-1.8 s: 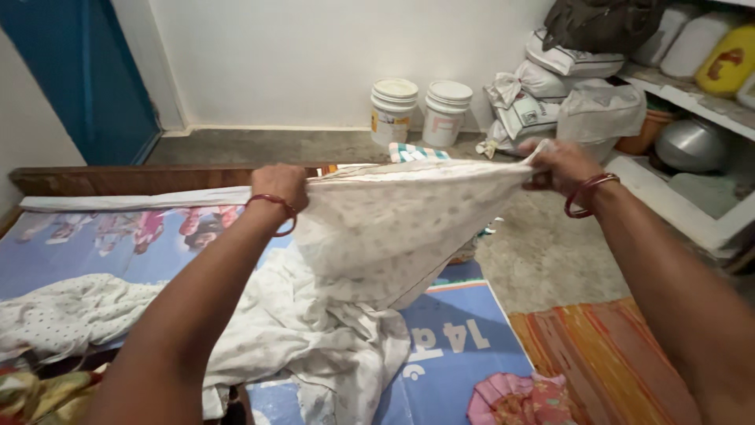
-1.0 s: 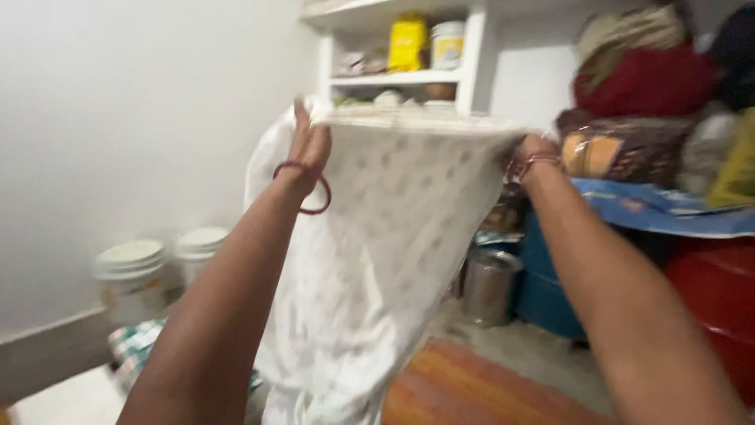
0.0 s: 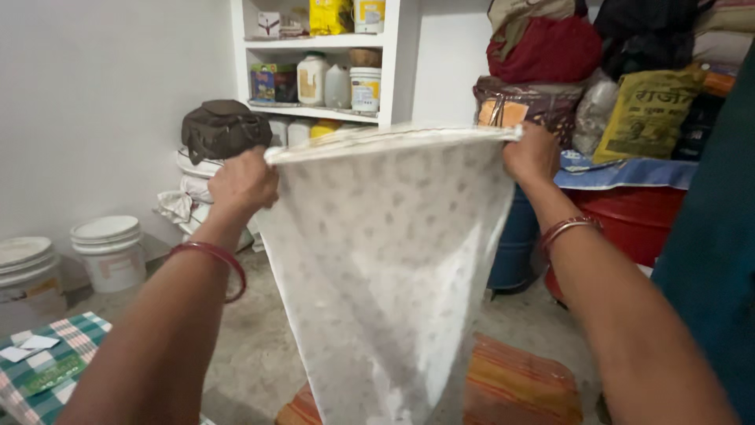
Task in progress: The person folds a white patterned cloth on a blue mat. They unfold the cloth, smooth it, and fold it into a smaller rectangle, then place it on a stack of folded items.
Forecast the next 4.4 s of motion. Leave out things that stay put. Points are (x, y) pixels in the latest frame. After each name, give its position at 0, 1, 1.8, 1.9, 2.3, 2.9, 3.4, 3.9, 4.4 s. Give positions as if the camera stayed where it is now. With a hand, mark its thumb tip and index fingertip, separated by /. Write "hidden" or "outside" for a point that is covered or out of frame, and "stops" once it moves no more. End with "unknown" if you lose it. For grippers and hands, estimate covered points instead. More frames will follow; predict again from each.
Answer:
white patterned cloth: (389, 266) (373, 272) (370, 288) (366, 289) (356, 269) (362, 268) (346, 302) (332, 283) (340, 288)
left hand: (268, 176)/(265, 171) (249, 159)/(246, 125) (260, 174)/(276, 176) (252, 190)/(268, 197) (267, 139)/(251, 98) (231, 182)/(247, 197) (224, 179)/(219, 171) (199, 159)/(198, 145) (240, 196)/(241, 188)
right hand: (514, 143)/(512, 135) (493, 174)/(496, 170) (483, 171)/(478, 177) (473, 181)/(467, 185) (482, 126)/(464, 126) (475, 164)/(478, 163) (467, 164)/(458, 162) (457, 151)/(460, 146) (463, 176)/(465, 180)

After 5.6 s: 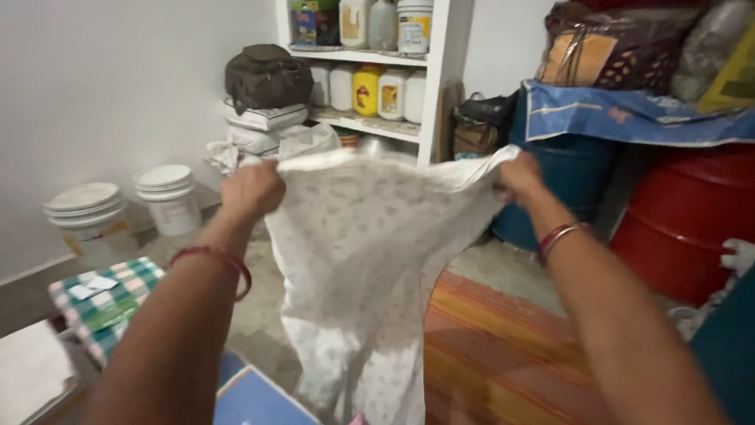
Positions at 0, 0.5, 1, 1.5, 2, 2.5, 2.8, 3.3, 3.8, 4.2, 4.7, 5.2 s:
white patterned cloth: (366, 266) (380, 229) (371, 237) (310, 276) (231, 329) (142, 395) (129, 401) (143, 397) outside (130, 423) (159, 389) (134, 400)
left hand: (274, 174)/(277, 168) (251, 86)/(269, 100) (204, 133)/(200, 131) (291, 153)/(290, 127) (145, 183)/(165, 175) outside/(4, 272) outside outside outside/(2, 290) outside outside outside
right hand: (501, 158)/(494, 156) (537, 56)/(531, 50) (486, 63)/(487, 59) (284, 108)/(277, 106) (173, 215)/(170, 199) (221, 373)/(218, 355) (247, 378)/(243, 360) (253, 353)/(252, 338) outside (207, 372)/(207, 355) (228, 319)/(221, 297) (231, 385)/(211, 332)

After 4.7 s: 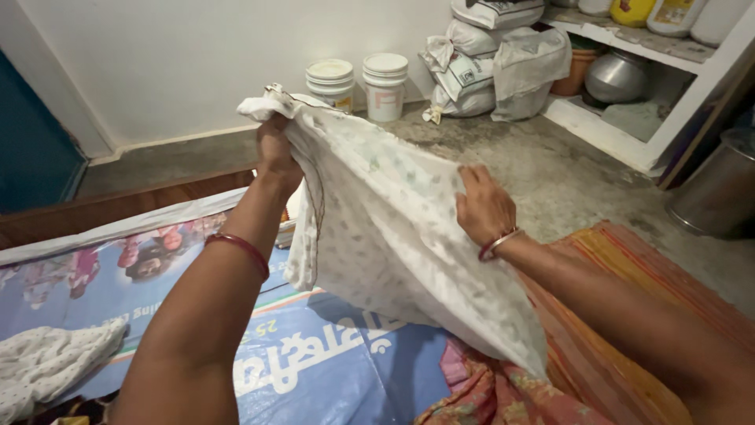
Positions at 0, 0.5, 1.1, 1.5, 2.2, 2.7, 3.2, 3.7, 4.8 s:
white patterned cloth: (395, 230) (378, 230) (375, 233) (376, 236) (375, 235) (382, 235) (380, 242) (383, 243) (371, 234)
right hand: (459, 197)/(458, 175) (444, 253)/(438, 203) (438, 254)/(435, 225) (447, 227)/(444, 222) (440, 234)/(437, 233) (463, 224)/(466, 221) (455, 273)/(457, 267) (436, 231)/(431, 224) (447, 247)/(447, 244)

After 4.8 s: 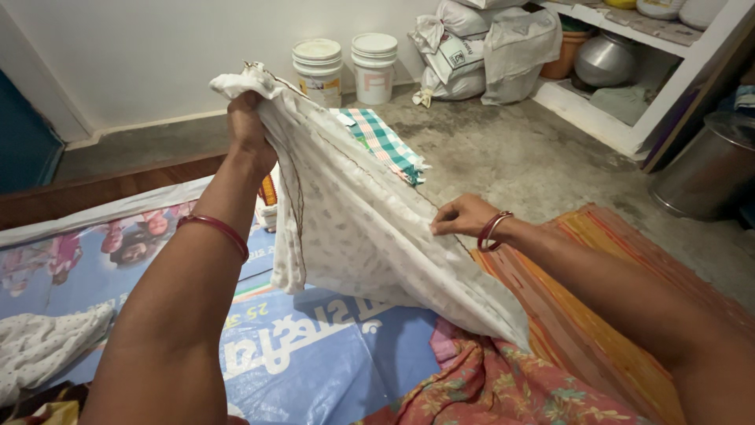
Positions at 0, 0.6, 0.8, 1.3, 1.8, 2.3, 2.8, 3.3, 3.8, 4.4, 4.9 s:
white patterned cloth: (360, 218) (378, 213) (374, 215) (361, 217) (375, 211) (361, 218) (348, 229) (377, 202) (492, 139) (551, 110) (570, 135)
left hand: (253, 86)/(276, 83) (256, 86)/(277, 86) (251, 84)/(274, 85) (251, 87)/(271, 84) (262, 84)/(282, 83) (251, 84)/(268, 82) (254, 83)/(271, 79) (272, 72)/(281, 75) outside outside outside
right hand: (436, 231)/(437, 227) (473, 177)/(473, 173) (467, 208)/(453, 210) (428, 254)/(427, 239) (469, 201)/(473, 196) (444, 230)/(443, 220) (423, 266)/(423, 259) (490, 176)/(493, 171) (687, 42)/(687, 41) (727, 64)/(728, 57) (729, 117)/(724, 116)

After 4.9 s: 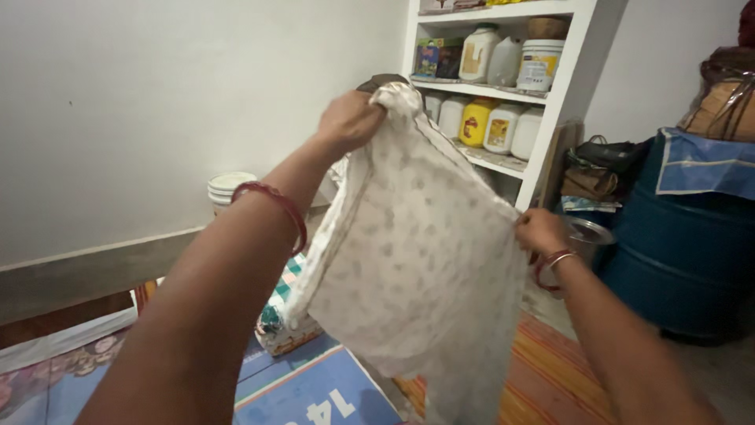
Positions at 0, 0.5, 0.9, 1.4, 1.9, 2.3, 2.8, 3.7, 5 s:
white patterned cloth: (413, 254) (405, 295) (421, 296) (478, 275) (488, 306) (534, 239) (522, 257) (494, 251) (273, 59)
left hand: (385, 101)/(378, 112) (438, 162)/(434, 154) (466, 170)/(453, 161) (460, 186)/(455, 177) (402, 206)/(396, 214) (479, 109)/(491, 73) (456, 99)/(467, 102) (437, 111)/(446, 103) outside
right hand: (518, 231)/(516, 230) (447, 196)/(448, 157) (478, 162)/(468, 164) (571, 116)/(558, 113) (665, 199)/(674, 200) outside (752, 112)/(731, 121) (666, 145)/(632, 162) outside

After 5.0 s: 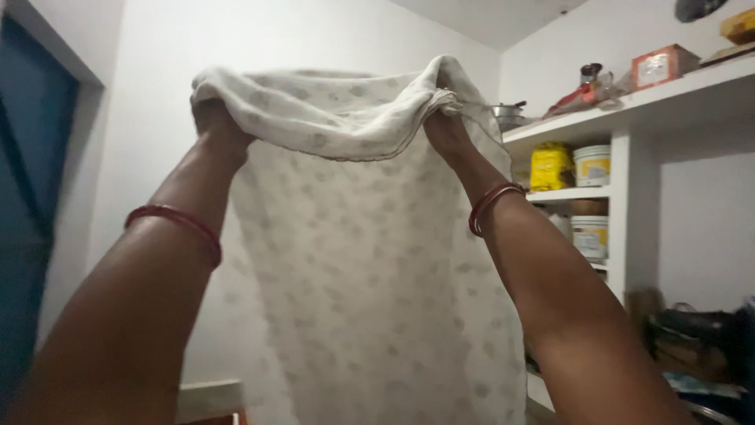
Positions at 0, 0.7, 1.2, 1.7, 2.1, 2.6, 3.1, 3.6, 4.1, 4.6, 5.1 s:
white patterned cloth: (366, 242) (199, 300) outside outside outside outside outside outside outside outside outside
left hand: (246, 86)/(238, 82) (172, 169)/(148, 105) (49, 319)/(27, 282) (15, 421)/outside outside outside outside outside outside outside outside
right hand: (430, 91)/(417, 89) (323, 183)/(370, 144) (212, 296)/(252, 260) (160, 382)/(189, 351) outside outside outside outside outside outside outside

